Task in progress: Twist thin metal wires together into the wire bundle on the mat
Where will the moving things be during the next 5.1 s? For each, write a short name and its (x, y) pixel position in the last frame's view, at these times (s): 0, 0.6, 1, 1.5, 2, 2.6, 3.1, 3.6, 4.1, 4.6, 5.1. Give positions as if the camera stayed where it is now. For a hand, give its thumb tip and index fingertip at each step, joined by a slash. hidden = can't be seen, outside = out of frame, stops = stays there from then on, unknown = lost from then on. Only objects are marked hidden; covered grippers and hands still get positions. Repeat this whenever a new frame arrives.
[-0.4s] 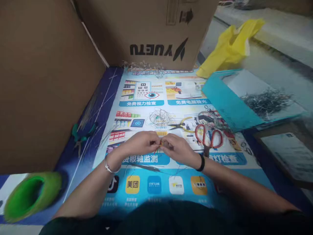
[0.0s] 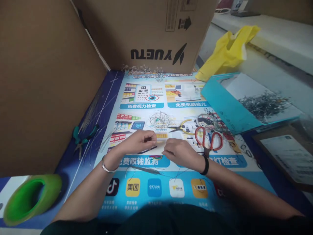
round silver wire bundle: (159, 121) (159, 121) (159, 121) (159, 121) (159, 121) (159, 121) (159, 121) (159, 115) stops
short gold wire tie: (161, 141) (162, 146) (162, 146) (161, 133) (163, 125) (163, 121) (168, 116) (172, 116) (174, 116) stops
left hand: (155, 143)/(154, 146) (157, 146)/(158, 150) (157, 146)/(157, 150) (159, 130)/(156, 139) (162, 124)/(160, 131) (159, 120)/(157, 126) (154, 120)/(155, 123) (152, 119)/(151, 114) (154, 121)/(158, 120) (157, 121)/(158, 121) (157, 123)/(161, 123)
right hand: (164, 150)/(168, 154) (163, 149)/(161, 149) (165, 148)/(161, 147) (166, 133)/(164, 134) (167, 125)/(164, 126) (167, 121)/(165, 123) (171, 116)/(170, 117) (177, 115)/(176, 117) (178, 115)/(178, 117) stops

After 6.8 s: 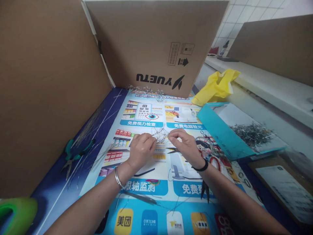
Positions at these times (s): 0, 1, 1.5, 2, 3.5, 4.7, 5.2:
round silver wire bundle: (159, 138) (158, 140) (156, 141) (158, 143) (156, 143) (157, 154) (158, 155)
short gold wire tie: (166, 136) (162, 137) (158, 140) (157, 141) (156, 142) (155, 141) (158, 142)
right hand: (169, 138)/(169, 140) (167, 138)/(164, 140) (161, 142)/(159, 144) (160, 142)/(158, 145) (159, 143)/(157, 145) (158, 144)/(156, 146) (160, 146)/(160, 149)

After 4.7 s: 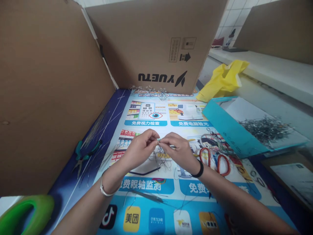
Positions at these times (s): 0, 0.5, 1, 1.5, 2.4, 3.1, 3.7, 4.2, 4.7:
round silver wire bundle: (160, 153) (162, 154) (163, 150) (163, 149) (162, 147) (162, 148) (162, 149) (165, 148) (165, 149)
short gold wire tie: (158, 140) (161, 141) (163, 140) (161, 139) (162, 142) (161, 142) (162, 143) (165, 142) (166, 143)
left hand: (156, 141)/(159, 140) (159, 141)/(159, 140) (162, 142)/(164, 143) (158, 139)/(159, 141) (161, 142)/(159, 142) (162, 142)/(159, 141) (163, 143)/(159, 141) (164, 145)/(163, 146) (162, 144)/(163, 144)
right hand: (161, 143)/(159, 145) (164, 145)/(164, 148) (167, 143)/(163, 145) (164, 142)/(163, 145) (165, 143)/(163, 145) (163, 143)/(164, 146) (164, 145)/(165, 148) (166, 143)/(168, 145) (167, 141)/(168, 144)

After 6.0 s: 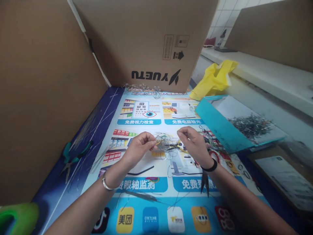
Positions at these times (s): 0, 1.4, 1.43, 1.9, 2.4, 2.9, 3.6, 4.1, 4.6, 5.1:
round silver wire bundle: (164, 144) (169, 144) (169, 144) (165, 147) (163, 145) (159, 139) stops
left hand: (157, 141)/(155, 142) (163, 133)/(168, 135) (163, 133)/(168, 136) (158, 137)/(164, 138) (154, 137)/(159, 138) (152, 141)/(155, 141) (155, 148)/(159, 148) (157, 148)/(161, 148) (156, 146)/(155, 145) (156, 147)/(158, 147)
right hand: (179, 133)/(179, 135) (179, 140)/(178, 138) (179, 140)/(178, 138) (176, 141)/(175, 140) (172, 141)/(172, 140) (167, 147)/(164, 143) (164, 148)/(163, 141) (165, 148)/(162, 142) (164, 148)/(162, 142) (166, 146)/(162, 145)

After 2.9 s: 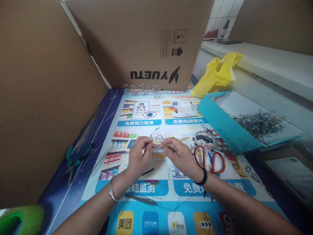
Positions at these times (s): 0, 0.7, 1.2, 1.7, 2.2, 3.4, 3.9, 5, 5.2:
left hand: (150, 144)/(152, 143) (153, 151)/(157, 150) (155, 151)/(159, 151) (154, 148)/(153, 148) (154, 150)/(156, 150) (160, 148)/(154, 147) (158, 148)/(151, 145) (161, 146)/(155, 145) (161, 146)/(155, 145)

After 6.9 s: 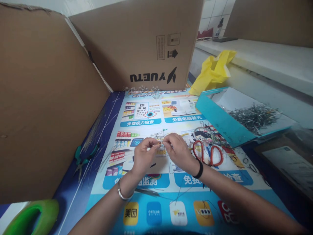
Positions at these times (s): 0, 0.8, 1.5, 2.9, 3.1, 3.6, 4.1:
round silver wire bundle: (161, 140) (160, 148) (160, 154) (160, 160) stops
short gold wire tie: (161, 141) (160, 142) (160, 146) (159, 149) stops
left hand: (159, 144)/(159, 143) (157, 143)/(156, 144) (160, 147)/(158, 146) (160, 150)/(156, 151) (159, 151)/(156, 151) stops
right hand: (164, 141)/(164, 145) (162, 143)/(164, 147) (162, 146)/(162, 148) (163, 148)/(162, 151) (163, 146)/(163, 151) (160, 149)/(163, 151) (161, 152)/(163, 153)

